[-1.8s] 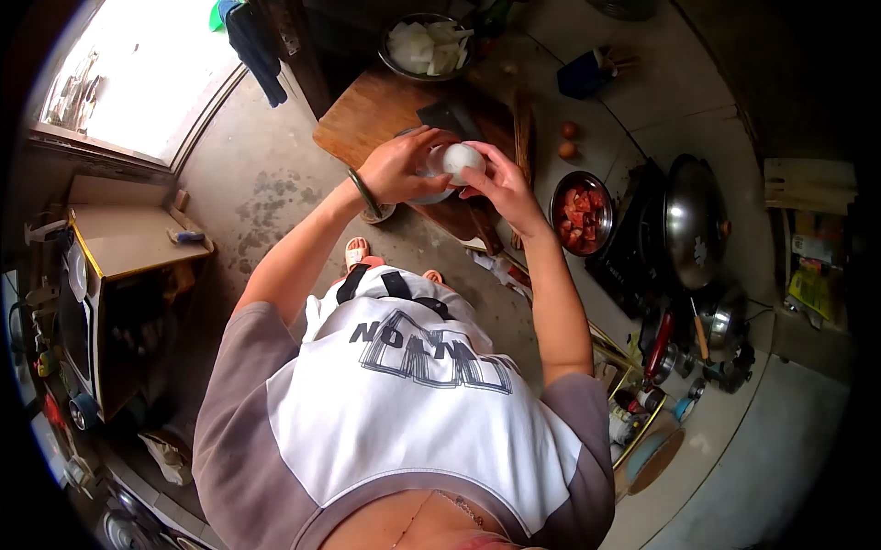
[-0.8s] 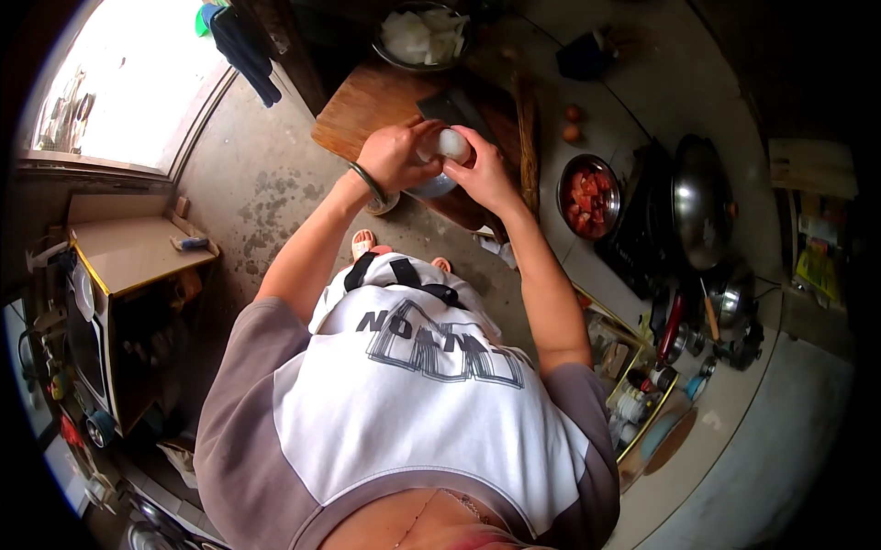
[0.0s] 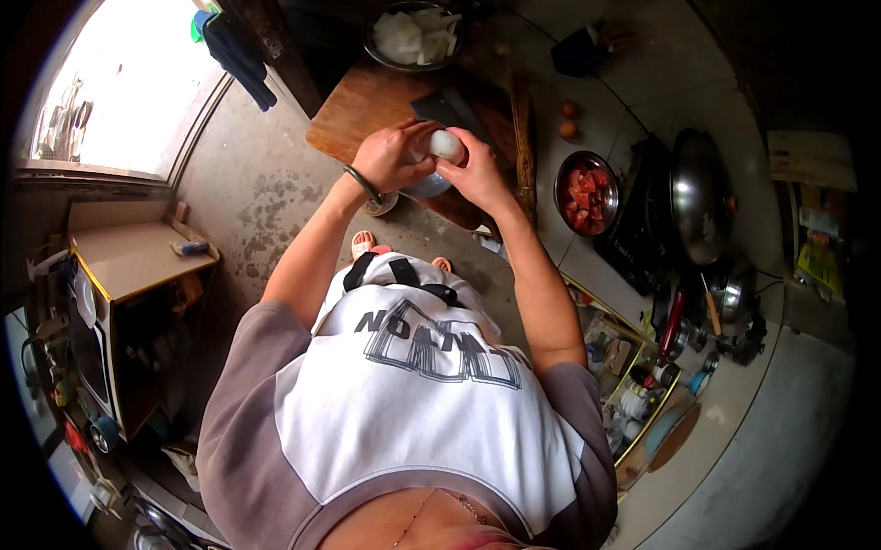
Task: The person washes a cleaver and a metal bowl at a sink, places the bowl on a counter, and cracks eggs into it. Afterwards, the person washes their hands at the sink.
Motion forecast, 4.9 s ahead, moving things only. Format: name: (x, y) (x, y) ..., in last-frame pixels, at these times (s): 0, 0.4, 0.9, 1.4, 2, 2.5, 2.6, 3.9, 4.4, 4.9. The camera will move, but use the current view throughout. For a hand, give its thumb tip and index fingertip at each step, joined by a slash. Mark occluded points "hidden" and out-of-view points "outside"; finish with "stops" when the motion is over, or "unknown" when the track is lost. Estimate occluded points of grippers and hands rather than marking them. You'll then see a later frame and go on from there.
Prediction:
left hand: (428, 162)/(438, 124) (428, 168)/(440, 124) (423, 164)/(441, 120) (422, 160)/(440, 116) (420, 159)/(445, 112) (409, 149)/(445, 116) (410, 150)/(447, 115) (398, 157)/(400, 129) (392, 164)/(392, 137) (393, 164)/(394, 138)
right hand: (435, 164)/(444, 133) (435, 168)/(446, 132) (439, 169)/(444, 128) (443, 165)/(445, 124) (445, 162)/(447, 122) (459, 161)/(453, 121) (461, 161)/(454, 120) (467, 163)/(456, 120) (451, 159)/(432, 116) (453, 155)/(434, 111)

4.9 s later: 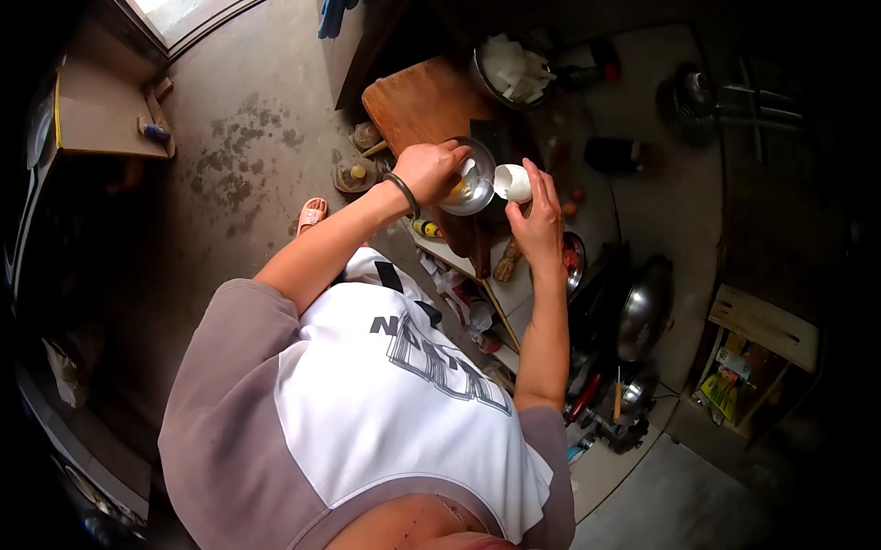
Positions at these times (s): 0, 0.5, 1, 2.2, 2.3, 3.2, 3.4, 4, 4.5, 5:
large white egg: (513, 183) (522, 184) (513, 184) (519, 177) (520, 179) (522, 182) (520, 180) (524, 181) (529, 181) (540, 179)
left hand: (453, 174)/(467, 152) (450, 180)/(466, 156) (448, 186)/(470, 159) (455, 199)/(503, 181) (453, 198)/(500, 181) (454, 203)/(501, 186) (465, 199)/(512, 181) (457, 204)/(511, 183) (449, 204)/(511, 183) (445, 197)/(506, 169)
right hand: (516, 201)/(528, 159) (526, 201)/(539, 161) (515, 201)/(524, 163) (528, 195)/(527, 153) (530, 199)/(528, 157) (531, 200)/(533, 158) (528, 200)/(530, 156) (532, 200)/(534, 157) (531, 199)/(543, 160) (537, 191)/(552, 160)

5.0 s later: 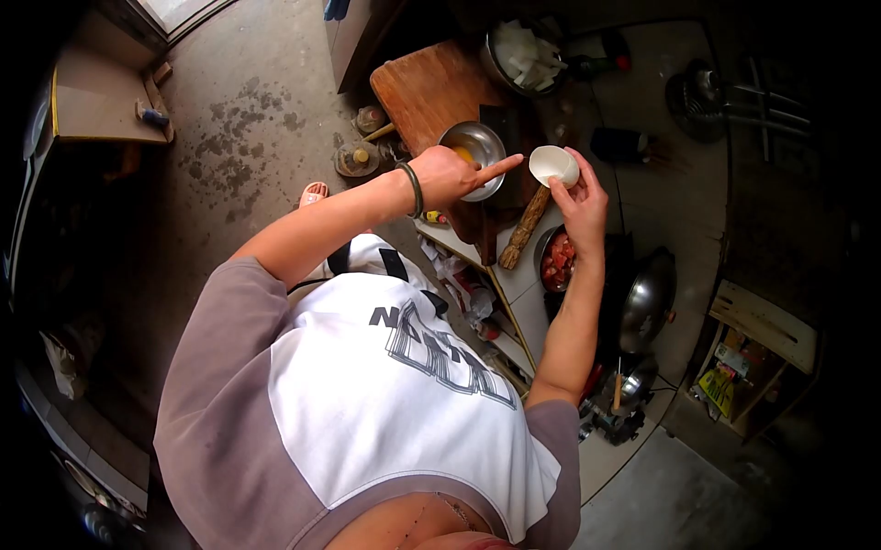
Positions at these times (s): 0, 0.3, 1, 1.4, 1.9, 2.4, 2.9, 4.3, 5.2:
large white egg: (553, 166) (554, 168) (512, 234) (526, 223) (534, 224) (536, 222) (538, 220) (540, 216) (547, 227)
left hand: (456, 182)/(520, 155) (463, 179)/(515, 141) (520, 163)/(516, 168) (551, 176)/(543, 174) (559, 174)/(560, 179) (566, 168)/(564, 168) (560, 168)/(566, 172) (564, 183)/(572, 179) (567, 182)/(576, 181)
right hand: (551, 179)/(566, 148) (550, 180)/(566, 150) (500, 222)/(519, 192) (506, 221)/(544, 183) (516, 225)/(546, 187) (516, 219)/(551, 186) (521, 215)/(559, 183) (521, 220)/(551, 195) (541, 216)/(560, 185)

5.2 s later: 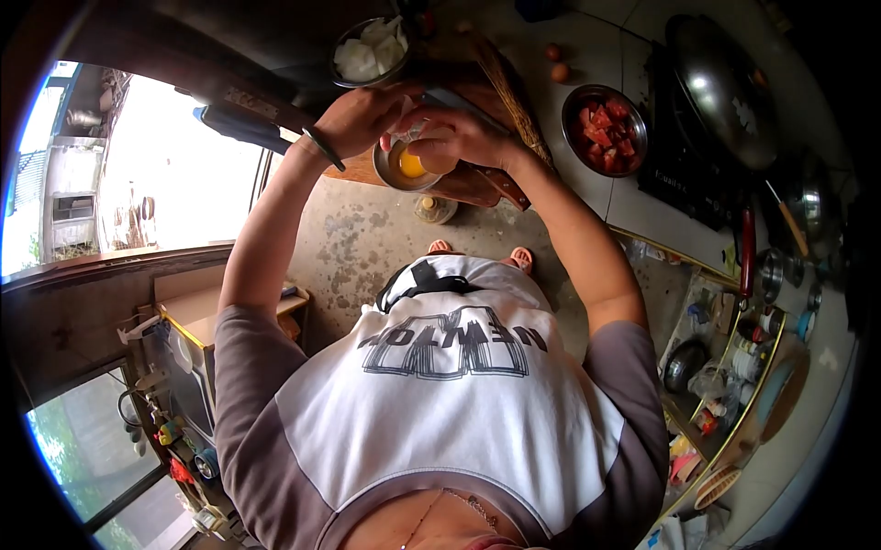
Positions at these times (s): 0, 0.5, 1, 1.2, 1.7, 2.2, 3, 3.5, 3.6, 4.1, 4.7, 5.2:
large white egg: (435, 151) (425, 144) (426, 147) (425, 148) (440, 154) (421, 187) (519, 419) hidden hidden hidden hidden hidden
brown egg: (553, 52) (553, 52) (553, 52) (553, 52) (553, 52) (553, 52) (553, 52) (553, 52) (553, 52) (553, 52) (547, 39) (540, 25)
brown egg: (559, 73) (559, 73) (559, 73) (559, 73) (559, 73) (559, 73) (559, 73) (559, 73) (559, 73) (559, 73) (553, 66) (580, 66)
left hand: (399, 109)/(419, 93) (390, 103)/(413, 83) (389, 106)/(414, 84) (384, 107)/(412, 85) (377, 100)/(398, 89) (417, 171)/(431, 140) (494, 349)/(515, 340) (491, 374)/(507, 362) (474, 362)/(493, 351) (407, 174)/(413, 158) (547, 51)/(553, 49) (539, 34)/(544, 15)
right hand: (414, 153)/(393, 120) (403, 142)/(391, 125) (405, 144)/(396, 132) (406, 143)/(393, 137) (419, 145)/(410, 138) (435, 159)/(415, 164) (537, 425)/(530, 412) (545, 434)/(543, 433) (556, 403)/(554, 402) (550, 168)/(557, 158) (555, 72)/(550, 65) (584, 66)/(575, 60)

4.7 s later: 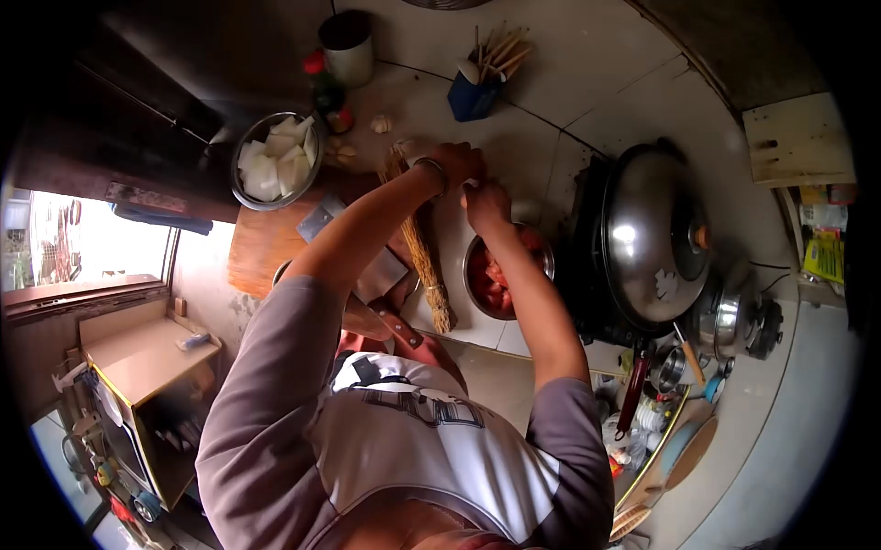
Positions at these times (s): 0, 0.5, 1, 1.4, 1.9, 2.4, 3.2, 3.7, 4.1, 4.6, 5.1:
brown egg: (468, 172) (459, 176) (279, 312) (266, 315) (278, 314) (285, 310) (292, 307) (282, 318) (278, 322) (288, 314) (360, 400)
brown egg: (471, 187) (493, 231) (304, 305) (266, 310) (295, 323) (302, 323) (312, 320) (309, 330) (309, 332) (325, 324) hidden
left hand: (467, 176)/(474, 172) (454, 191)/(468, 162) (268, 313)/(284, 308) (253, 314)/(273, 314) (283, 328)/(275, 297) (293, 328)/(276, 303) (279, 324)/(276, 295) (251, 328)/(262, 305) (246, 334)/(260, 312) (286, 335)/(275, 300) (333, 419)/(341, 378)
right hand: (471, 196)/(468, 186) (496, 236)/(490, 219) (306, 319)/(302, 282) (269, 326)/(265, 290) (281, 332)/(270, 304) (290, 327)/(279, 298) (305, 317)/(285, 297) (305, 326)/(273, 307) (304, 328)/(273, 311) (308, 334)/(303, 308) (360, 417)/(362, 395)

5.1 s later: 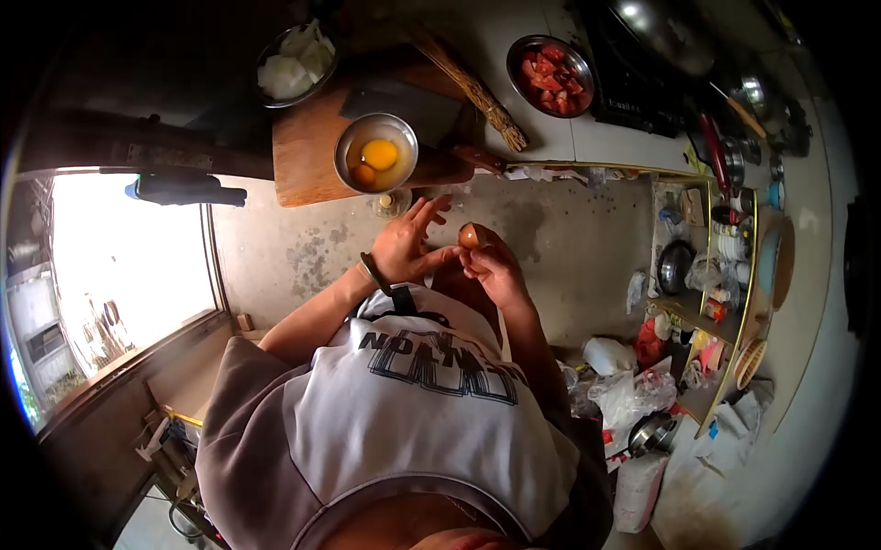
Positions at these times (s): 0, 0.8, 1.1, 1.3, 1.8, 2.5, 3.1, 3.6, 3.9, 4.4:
brown egg: hidden hidden (563, 323) (544, 239) (563, 143) (452, 148) (363, 154) (365, 152) (362, 151) (366, 140)
left hand: (453, 251)/(444, 195) (550, 350)/(566, 339) (496, 325)/(504, 306) (434, 295)/(438, 276) (369, 245)/(371, 224) (400, 190)/(393, 152) (361, 181)/(349, 144) (360, 178)/(349, 139) (357, 178)/(346, 137) (338, 170)/(346, 135)
right hand: (479, 252)/(471, 231) (573, 418)/(572, 419) (553, 326)/(563, 309) (536, 244)/(550, 225) (554, 145)/(572, 130) (471, 138)/(447, 132) (373, 170)/(367, 144) (376, 169)/(364, 134) (376, 163)/(363, 128) (390, 150)/(358, 122)

